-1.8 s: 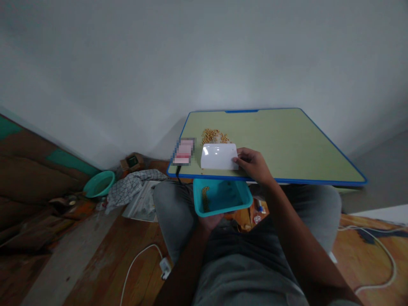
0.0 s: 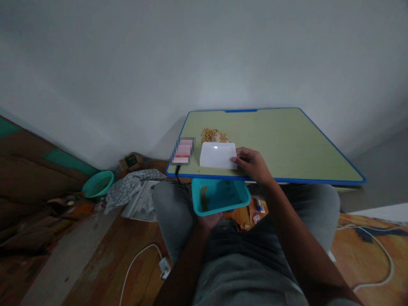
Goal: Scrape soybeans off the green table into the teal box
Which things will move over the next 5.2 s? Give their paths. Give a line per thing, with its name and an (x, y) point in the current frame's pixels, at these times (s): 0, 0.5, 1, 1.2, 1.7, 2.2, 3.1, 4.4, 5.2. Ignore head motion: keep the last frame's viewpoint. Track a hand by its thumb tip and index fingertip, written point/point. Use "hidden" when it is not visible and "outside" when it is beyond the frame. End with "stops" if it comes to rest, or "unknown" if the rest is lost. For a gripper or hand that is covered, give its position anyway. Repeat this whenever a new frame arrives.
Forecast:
white plastic scraper: (218, 156) (217, 159) (223, 149) (224, 149) (223, 149) (222, 150) (220, 151) (217, 156) (217, 160)

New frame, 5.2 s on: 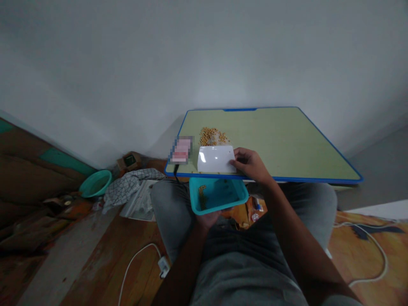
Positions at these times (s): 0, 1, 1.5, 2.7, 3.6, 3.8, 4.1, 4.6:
white plastic scraper: (216, 159) (213, 161) (212, 160) (215, 159) (235, 149) (238, 148) (241, 146) (243, 137)
right hand: (229, 163)/(230, 159) (227, 165)/(228, 162) (225, 164)/(226, 162) (226, 166)/(232, 163) (243, 156)/(248, 156) (245, 155)/(250, 153) (247, 153)/(254, 152) (254, 141)/(257, 144)

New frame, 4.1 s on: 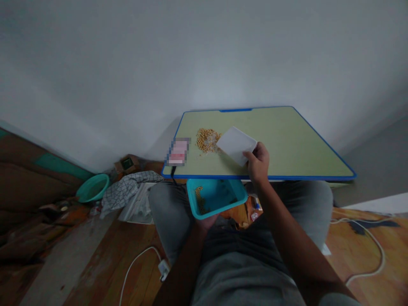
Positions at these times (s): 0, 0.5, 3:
white plastic scraper: (237, 146) (239, 137) (243, 151)
left hand: (198, 189)/(214, 183) (198, 191)/(214, 184) (201, 192)/(222, 187)
right hand: (244, 153)/(250, 152) (250, 141)/(254, 144) (255, 152)/(256, 152)

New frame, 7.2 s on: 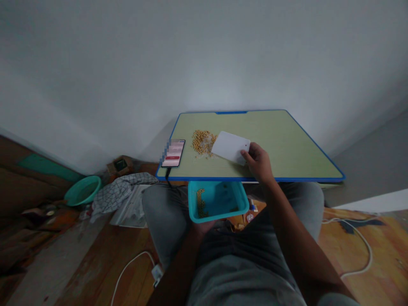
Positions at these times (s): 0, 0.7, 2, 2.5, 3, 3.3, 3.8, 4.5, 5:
white plastic scraper: (231, 148) (231, 149) (228, 151) (228, 150) (227, 149) (225, 150) (224, 151) (223, 153) (221, 155)
right hand: (241, 152)/(240, 149) (240, 153)/(241, 152) (237, 154)/(240, 155) (237, 153)/(238, 153) (236, 153)/(236, 152) (235, 153)/(235, 153) (233, 155)/(234, 153) (234, 156)/(232, 154) (232, 157)/(232, 157)

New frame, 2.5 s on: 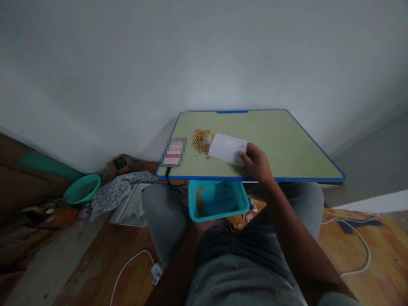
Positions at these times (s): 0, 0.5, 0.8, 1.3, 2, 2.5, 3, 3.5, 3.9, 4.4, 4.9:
white plastic scraper: (228, 150) (227, 149) (225, 149) (224, 150) (223, 152) (222, 154) (220, 157) (221, 161) stops
right hand: (237, 153)/(239, 153) (236, 152)/(237, 151) (235, 153)/(235, 152) (233, 154)/(234, 152) (234, 155)/(232, 153) (232, 157)/(232, 156) (230, 159)/(229, 156) (231, 164)/(230, 161) stops

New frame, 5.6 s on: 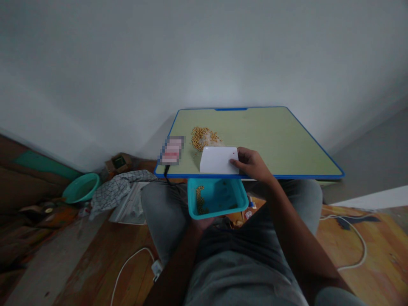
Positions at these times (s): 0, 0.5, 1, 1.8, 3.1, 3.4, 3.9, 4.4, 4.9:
white plastic scraper: (219, 160) (228, 151) (210, 155) (205, 158) (236, 143) (229, 149) (231, 147) (229, 145) (227, 146)
right hand: (230, 162)/(229, 159) (237, 155)/(240, 154) (219, 160)/(224, 159) (211, 162)/(218, 162) (245, 144)/(246, 142) (239, 147)/(244, 148) (241, 147)/(244, 149) (237, 148)/(241, 149) (236, 148)/(238, 148)

